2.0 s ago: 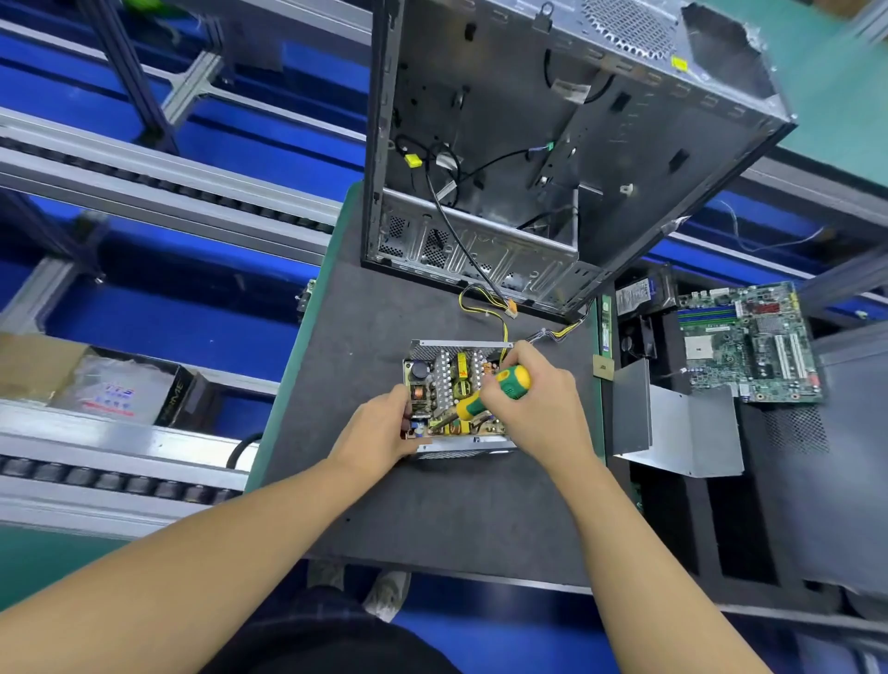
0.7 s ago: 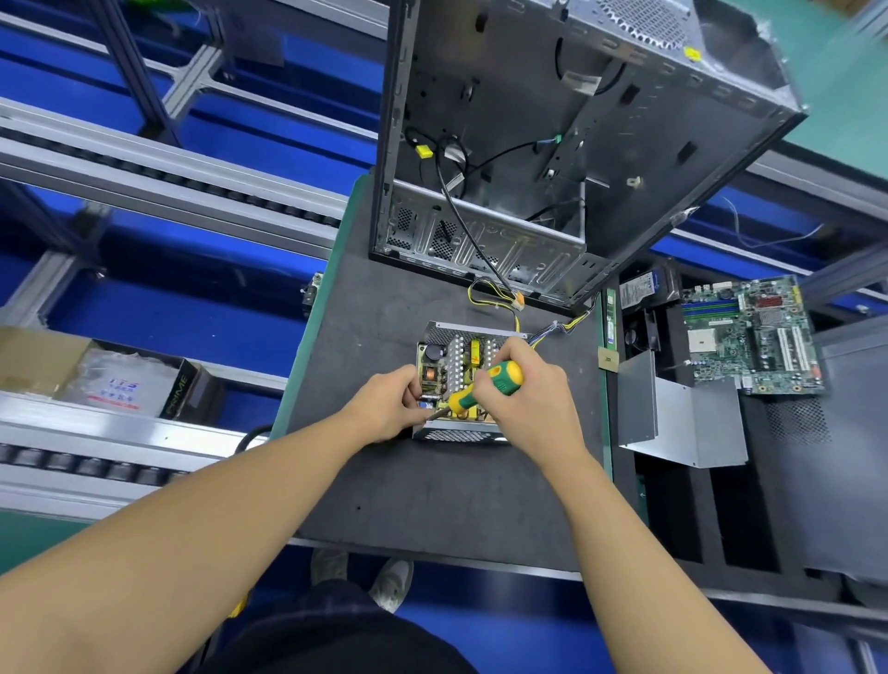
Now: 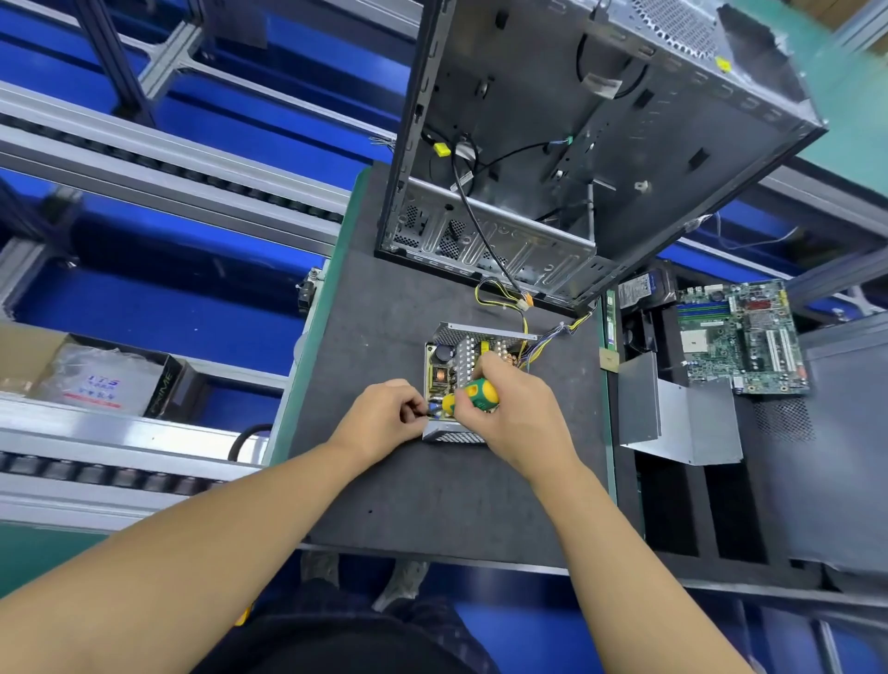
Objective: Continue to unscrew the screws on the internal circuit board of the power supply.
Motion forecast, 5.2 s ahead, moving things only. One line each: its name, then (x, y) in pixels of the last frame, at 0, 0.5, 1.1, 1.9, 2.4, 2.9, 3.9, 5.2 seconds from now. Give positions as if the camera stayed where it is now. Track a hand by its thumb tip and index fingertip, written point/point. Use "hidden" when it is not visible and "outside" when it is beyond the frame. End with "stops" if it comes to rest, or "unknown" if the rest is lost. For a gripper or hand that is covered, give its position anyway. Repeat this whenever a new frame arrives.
green and yellow screwdriver: (461, 400) (459, 388) (439, 389) (449, 401) (447, 398) (453, 384) stops
right hand: (456, 391)/(485, 389) (442, 381)/(477, 377) (423, 386)/(446, 375) (452, 373)/(475, 378) (436, 371)/(462, 365) (437, 383)/(455, 363) (464, 377)/(472, 357) (472, 392)/(466, 363)

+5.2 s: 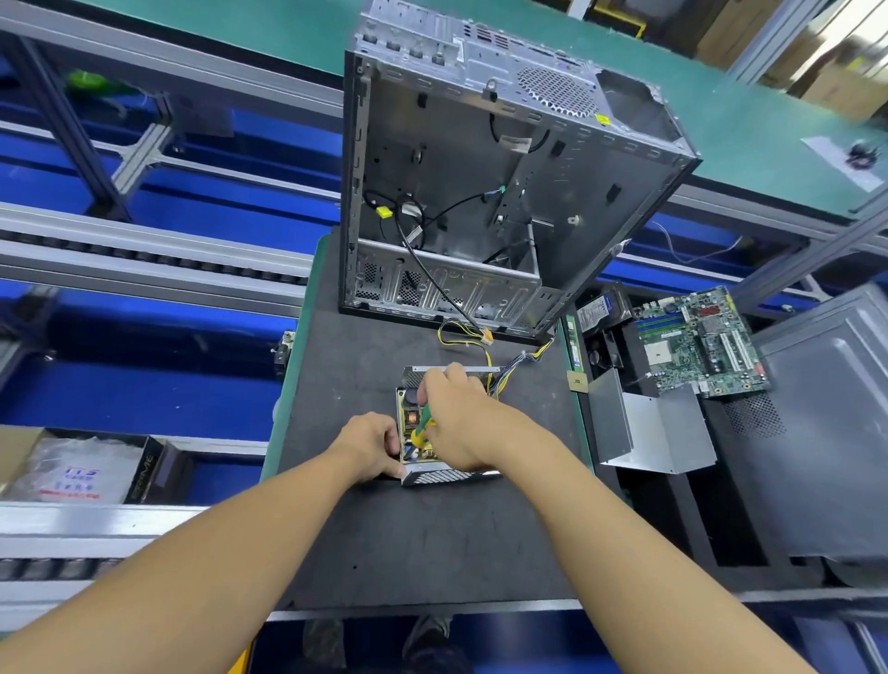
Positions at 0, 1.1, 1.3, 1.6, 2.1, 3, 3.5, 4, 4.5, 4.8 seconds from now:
right hand: (436, 428)/(429, 401) (418, 429)/(410, 400) (406, 412)/(426, 389) (418, 391)/(437, 384) (417, 391)/(436, 392) (420, 419)/(420, 396) (422, 400)/(430, 390) (422, 400)/(421, 391) (425, 411)/(418, 401) (436, 429)/(410, 413)

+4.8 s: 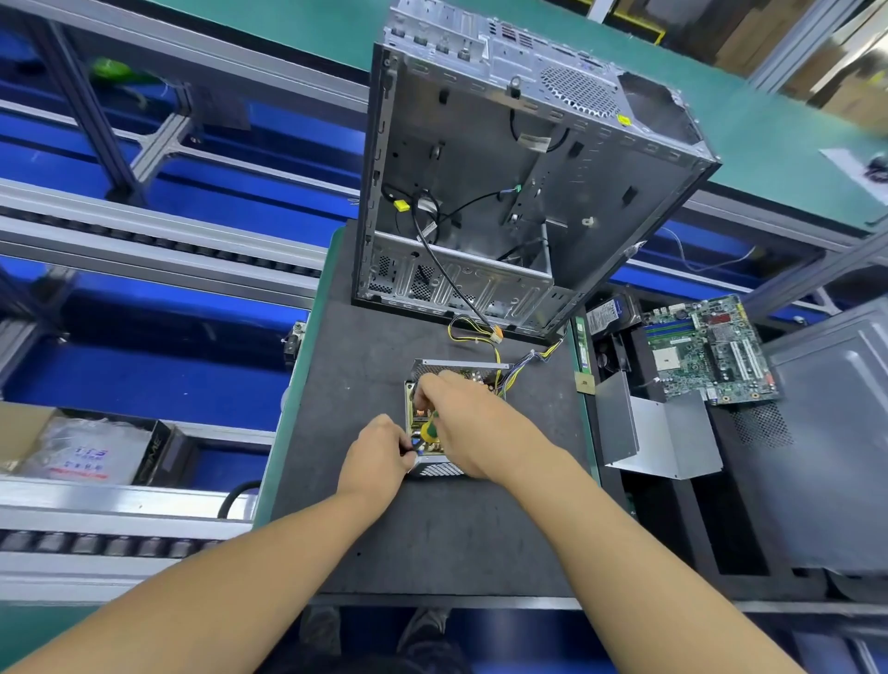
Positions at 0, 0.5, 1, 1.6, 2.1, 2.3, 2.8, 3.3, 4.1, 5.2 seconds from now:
green and yellow screwdriver: (431, 431) (465, 407) (452, 404) (461, 390) (621, 373) (671, 406) (756, 456) (715, 388) (573, 379) (624, 342)
open power supply with circuit board and wires: (455, 420) (460, 419) (457, 419) (463, 412) (463, 412) (463, 412) (463, 412) (463, 412) (462, 445) (454, 441)
left hand: (410, 455)/(406, 454) (404, 448)/(404, 453) (402, 440)/(401, 443) (389, 430)/(383, 430) (539, 392)/(540, 394) (605, 448)/(608, 447) (655, 493)/(660, 501) (616, 415)/(637, 428) (524, 411)/(482, 394) (495, 447)/(506, 450)
right hand: (445, 421)/(421, 404) (488, 386)/(463, 382) (474, 387)/(452, 380) (482, 372)/(467, 362) (633, 334)/(645, 348) (691, 369)/(700, 384) (771, 425)/(778, 435) (722, 347)/(742, 358) (580, 343)/(592, 352) (655, 300)/(659, 313)

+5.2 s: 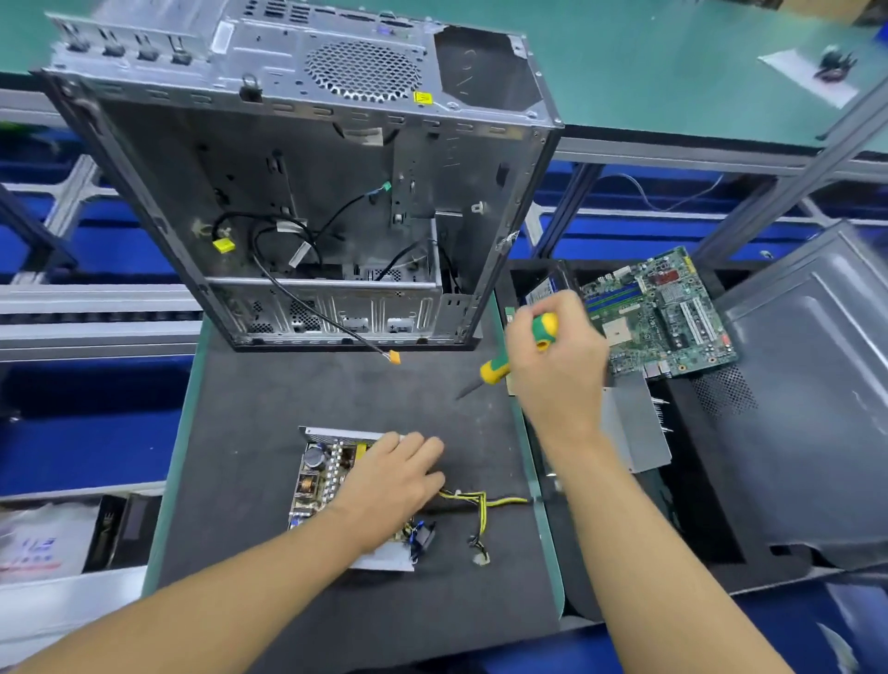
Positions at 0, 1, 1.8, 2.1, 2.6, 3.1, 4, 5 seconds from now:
green and yellow screwdriver: (499, 367) (441, 438) (439, 444) (428, 443) (421, 444) (424, 445) (418, 454) (420, 455)
left hand: (405, 493)/(414, 497) (396, 530)/(397, 500) (379, 482)/(396, 467) stops
right hand: (527, 308)/(533, 324) (440, 414)/(452, 419) (440, 419)/(451, 423) (411, 436)/(426, 428) (406, 436)/(434, 436) (415, 442)/(428, 433) (411, 425)/(447, 425) (416, 428)/(435, 426)

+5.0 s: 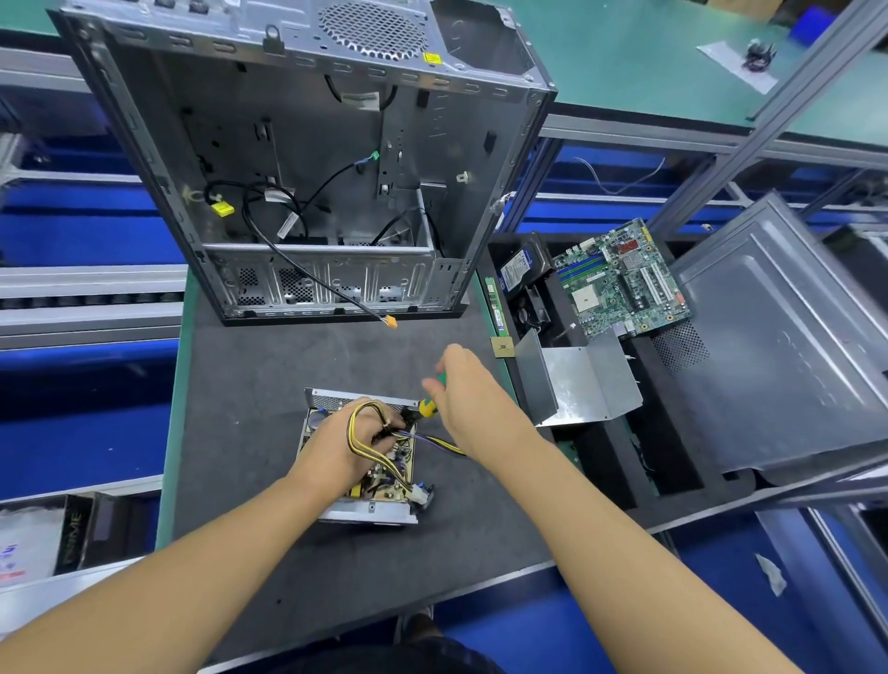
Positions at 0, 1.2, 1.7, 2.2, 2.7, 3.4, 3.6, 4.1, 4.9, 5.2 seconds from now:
right hand: (426, 377)/(442, 376) (436, 371)/(460, 380) (431, 390)/(438, 374) (452, 409)/(423, 387) (449, 392)/(448, 368) (439, 396)/(432, 379) (449, 403)/(421, 395) (445, 386)/(445, 373) (448, 383)/(464, 370) (441, 383)/(461, 357)

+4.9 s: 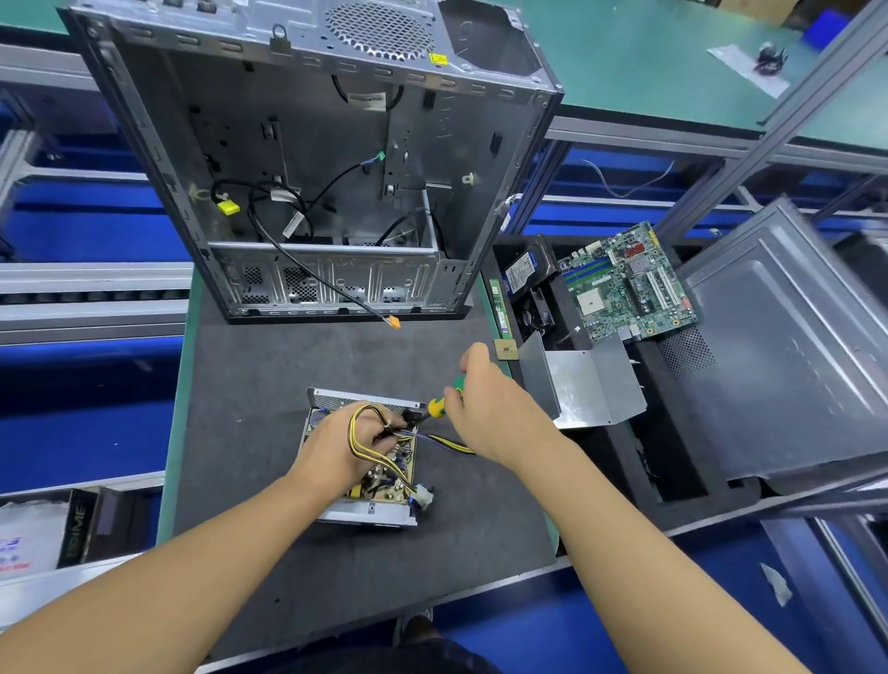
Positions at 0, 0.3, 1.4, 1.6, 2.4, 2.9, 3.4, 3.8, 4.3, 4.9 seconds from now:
green and yellow screwdriver: (441, 403) (441, 406) (441, 404) (444, 406) (444, 404) (438, 404) (445, 404) (442, 404) (468, 402) (512, 359)
left hand: (388, 438)/(399, 424) (389, 438)/(400, 422) (392, 432)/(395, 418) (394, 436)/(398, 426) (388, 448)/(397, 440) (390, 447)/(399, 438) (389, 442)/(394, 430) (387, 443)/(396, 430) (388, 442)/(397, 430) (386, 380)/(407, 370)
right hand: (450, 385)/(465, 372) (442, 385)/(463, 359) (445, 397)/(443, 373) (442, 369)/(459, 369) (449, 373)/(468, 368) (440, 373)/(445, 381) (454, 374)/(454, 366) (441, 379)/(457, 367) (479, 377)/(478, 380) (528, 338)/(533, 336)

